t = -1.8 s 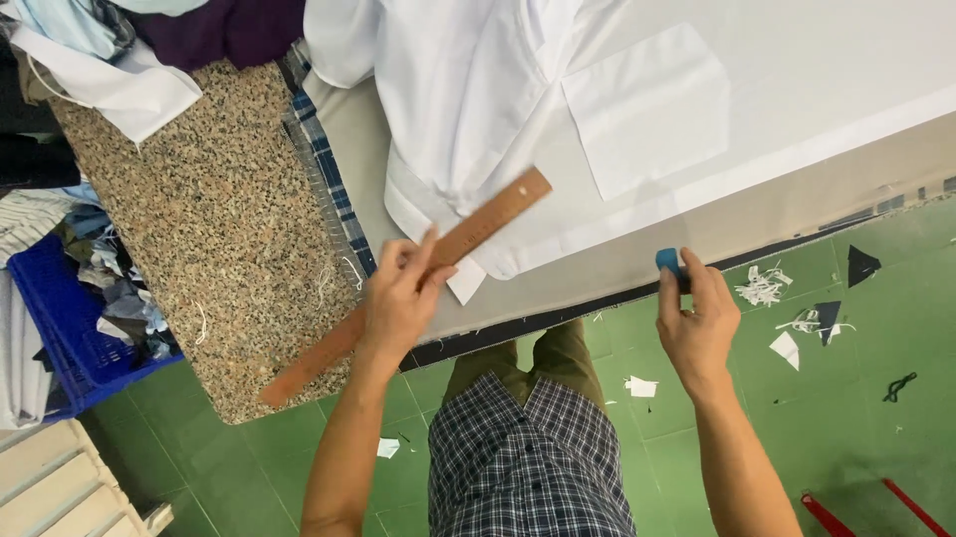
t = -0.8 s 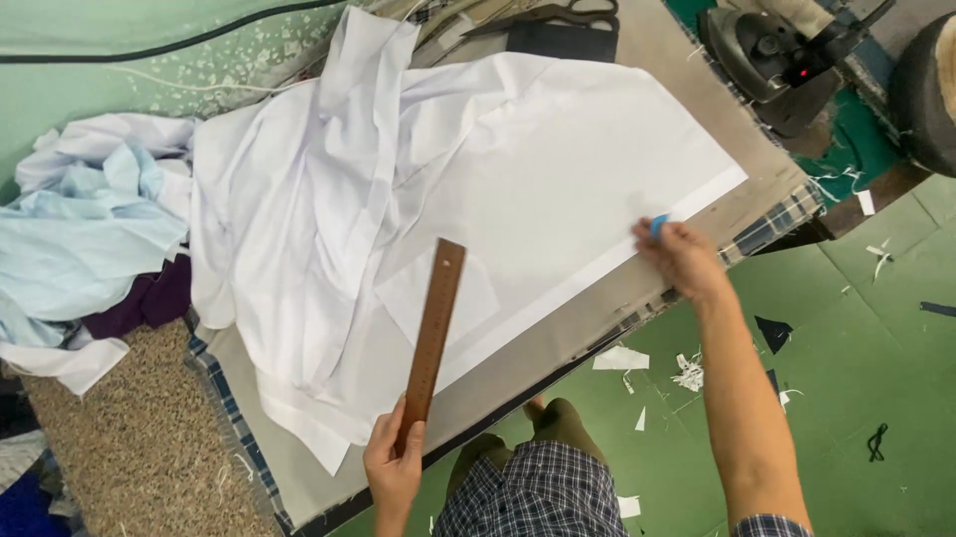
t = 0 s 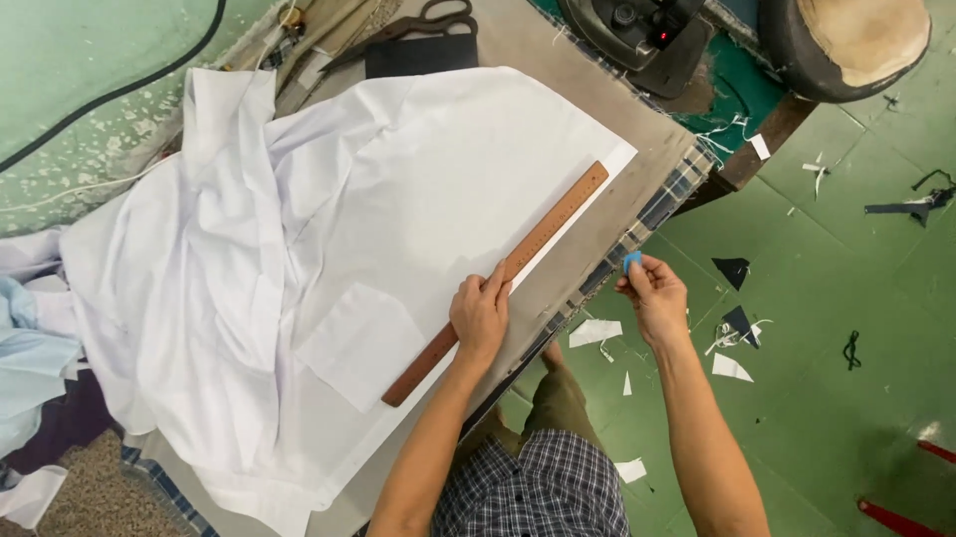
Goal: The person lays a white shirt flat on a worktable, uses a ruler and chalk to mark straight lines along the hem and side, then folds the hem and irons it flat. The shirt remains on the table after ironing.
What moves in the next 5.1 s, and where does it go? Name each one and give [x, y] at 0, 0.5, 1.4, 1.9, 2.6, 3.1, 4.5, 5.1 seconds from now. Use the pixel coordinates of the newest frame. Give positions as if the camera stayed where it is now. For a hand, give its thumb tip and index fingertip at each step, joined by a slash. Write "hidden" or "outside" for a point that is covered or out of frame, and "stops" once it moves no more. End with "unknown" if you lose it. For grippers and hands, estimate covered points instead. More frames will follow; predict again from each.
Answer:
wooden ruler: [496, 283] [521, 260] [518, 258] [438, 301] [455, 360] [455, 333] outside outside
blue tailor's chalk: [632, 261] [631, 224] [561, 232] [556, 230] [558, 228] [566, 221] [486, 390] [518, 416]
left hand: [506, 287]/[502, 266] [531, 261]/[527, 239] [529, 257]/[526, 240] [451, 318]/[431, 299] [468, 352]/[465, 333] [439, 344]/[454, 314] outside [427, 526]/[427, 492]
right hand: [632, 266]/[635, 262] [629, 230]/[632, 225] [559, 235]/[560, 231] [559, 235]/[560, 229] [561, 233]/[564, 227] [568, 225]/[570, 220] [489, 392]/[491, 392] [519, 423]/[522, 417]

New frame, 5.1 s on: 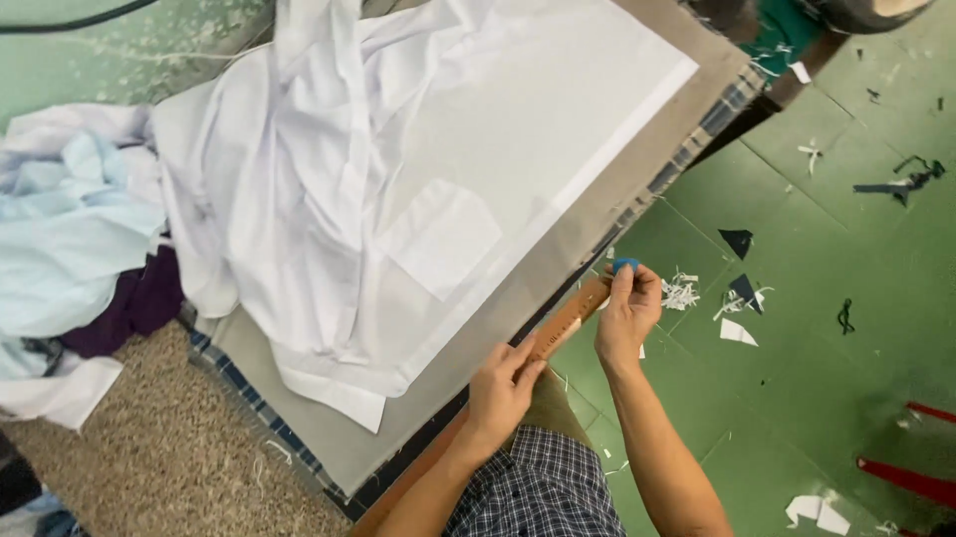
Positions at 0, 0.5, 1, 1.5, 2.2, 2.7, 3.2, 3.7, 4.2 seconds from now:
wooden ruler: [485, 400] [536, 397] [325, 410] [345, 418] [355, 411] [357, 408] [355, 409] [353, 412] [373, 387]
blue tailor's chalk: [624, 265] [700, 266] [594, 260] [510, 278] [492, 289] [486, 291] [479, 294] [467, 297] [523, 274]
left hand: [540, 364]/[535, 339] [590, 384]/[589, 349] [390, 370]/[386, 348] [400, 370]/[399, 350] [410, 364]/[408, 346] [409, 364]/[408, 345] [409, 363]/[410, 345] [409, 362]/[413, 344] [427, 344]/[427, 323]
right hand: [626, 270]/[626, 269] [701, 269]/[701, 269] [597, 263]/[601, 261] [511, 278]/[515, 276] [493, 290]/[495, 288] [488, 292]/[488, 289] [482, 298]/[482, 288] [473, 303]/[467, 292] [528, 283]/[525, 269]

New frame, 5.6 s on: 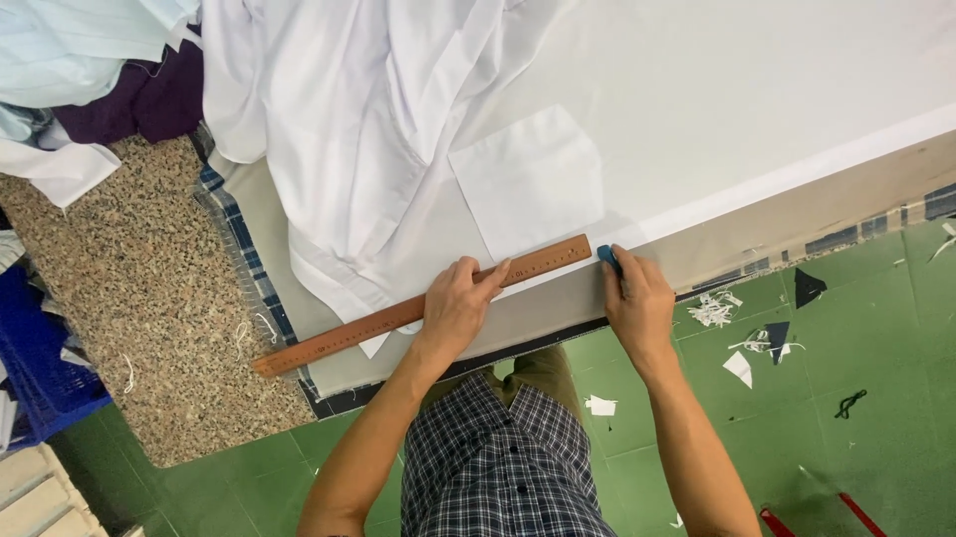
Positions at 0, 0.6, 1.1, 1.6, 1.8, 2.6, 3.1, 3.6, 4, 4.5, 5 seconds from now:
wooden ruler: [421, 307] [421, 307] [476, 289] [492, 279] [493, 279] [496, 279] [495, 281] [535, 266] [557, 253] [568, 251] [568, 252]
blue tailor's chalk: [606, 254] [598, 246] [693, 250] [707, 236] [702, 230] [689, 221] [677, 217] [774, 217] [785, 206] [773, 197] [765, 196]
left hand: [497, 286]/[505, 269] [498, 287]/[506, 268] [544, 272]/[555, 249] [559, 261]/[573, 241] [561, 261]/[575, 240] [565, 259]/[578, 240] [569, 259]/[578, 239] [603, 248]/[617, 226] [629, 236]/[643, 216] stops
right hand: [610, 263]/[615, 250] [604, 258]/[603, 243] [696, 262]/[706, 247] [712, 244]/[718, 234] [707, 239]/[714, 228] [691, 233]/[698, 220] [679, 228]/[681, 215] [772, 231]/[787, 214] [787, 219]/[801, 203] [775, 210]/[788, 196] [765, 207]/[775, 191]

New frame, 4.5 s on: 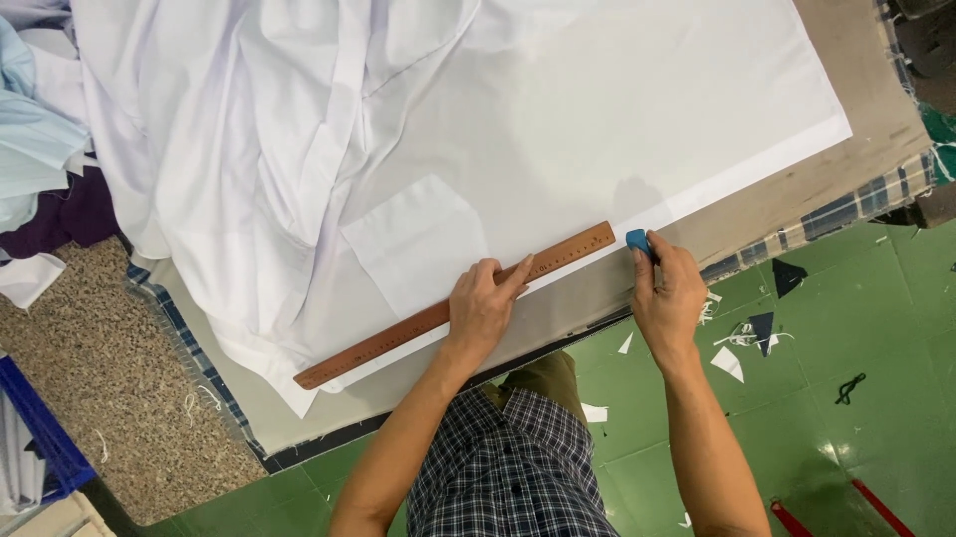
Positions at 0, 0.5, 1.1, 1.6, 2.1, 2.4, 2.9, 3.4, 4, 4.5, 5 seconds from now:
wooden ruler: [454, 307] [456, 307] [454, 308] [455, 309] [486, 290] [515, 278] stops
blue tailor's chalk: [636, 239] [633, 236] [627, 234] [632, 239] [756, 272] [792, 225] [754, 205] [741, 203] [707, 197] stops
left hand: [520, 282]/[530, 262] [521, 283]/[529, 263] [524, 283]/[531, 261] [524, 284]/[532, 262] [558, 262]/[568, 237] [594, 252]/[605, 226] stops
right hand: [640, 251]/[650, 236] [635, 246]/[642, 231] [628, 244]/[632, 231] [640, 253]/[638, 243] [756, 286]/[769, 273] [796, 240]/[808, 224] [754, 219]/[764, 201] [742, 217]/[751, 199] [710, 209]/[713, 194] [714, 207]/[716, 191] [720, 215]/[717, 204]

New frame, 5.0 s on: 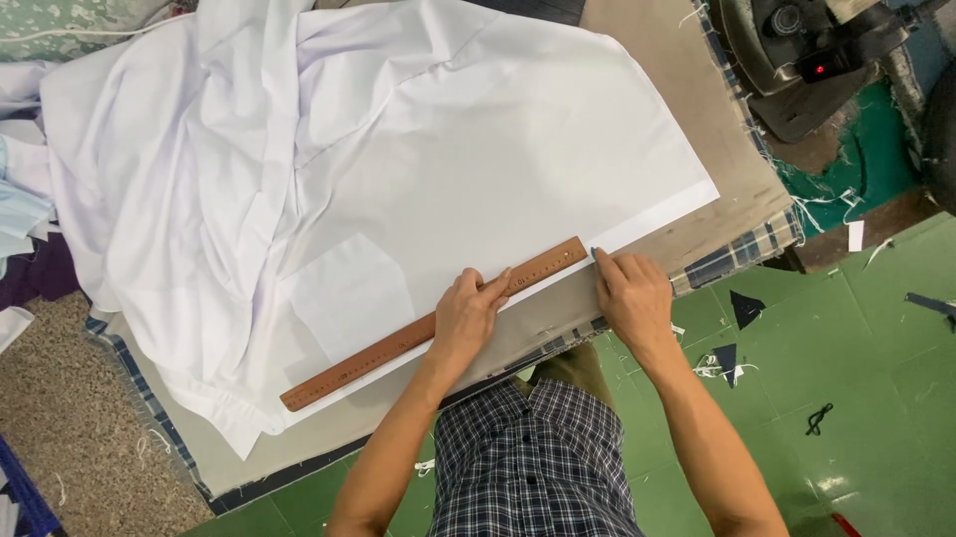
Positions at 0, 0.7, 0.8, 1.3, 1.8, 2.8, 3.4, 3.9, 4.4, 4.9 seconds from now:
wooden ruler: [435, 325] [507, 294] [526, 277] [540, 269] [540, 267] [250, 501] outside [421, 515] [619, 422] [612, 424]
blue tailor's chalk: [595, 252] [743, 311] [744, 311] [739, 311] [732, 306] [506, 303] [476, 378] [579, 340] [778, 259] [800, 242]
left hand: [503, 299]/[509, 279] [515, 299]/[518, 272] [531, 283]/[541, 258] [546, 275]/[560, 249] [544, 274]/[557, 248] [223, 508]/[243, 481] [362, 528]/[346, 505] [436, 483]/[419, 456] [636, 378]/[616, 352] [631, 382]/[616, 363]
right hand: [605, 267]/[601, 258] [742, 320]/[751, 310] [743, 322]/[753, 312] [736, 323]/[746, 313] [729, 319]/[738, 309] [509, 307]/[512, 312] [476, 382]/[480, 382] [582, 346]/[584, 347] [783, 266]/[780, 266] [807, 249]/[802, 250]

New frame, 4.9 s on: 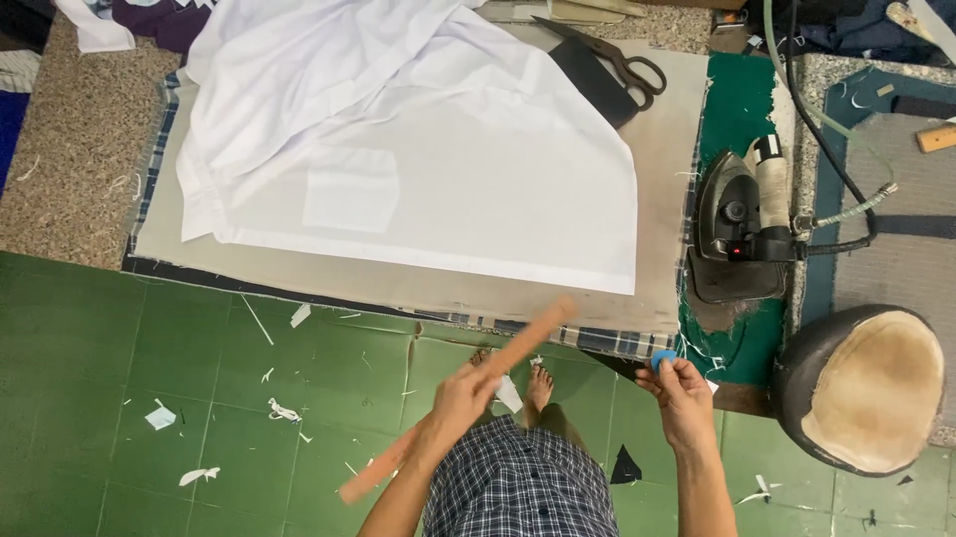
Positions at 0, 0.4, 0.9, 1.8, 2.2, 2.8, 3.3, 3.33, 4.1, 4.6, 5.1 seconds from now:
wooden ruler: [457, 401] [416, 374] [432, 359] [466, 452] [505, 442] [449, 425] [406, 408] [415, 404] [513, 417] stops
blue tailor's chalk: [663, 358] [632, 320] [642, 270] [582, 232] [580, 229] [590, 210] [553, 209] [552, 208] [544, 245] [541, 256] [539, 260]
left hand: [492, 379]/[492, 363] [427, 365]/[422, 337] [435, 359]/[439, 351] [476, 393]/[462, 381] [529, 385]/[509, 369] [439, 364]/[416, 359] [400, 350]/[373, 346] [414, 353]/[385, 347] [533, 363]/[521, 352] stops
right hand: [664, 364]/[661, 365] [633, 324]/[632, 325] [644, 272]/[643, 280] [588, 234]/[589, 236] [586, 232]/[589, 232] [596, 213]/[598, 212] [561, 212]/[563, 207] [560, 210]/[562, 206] [552, 246]/[552, 242] [554, 258]/[542, 248] [551, 262]/[538, 253]

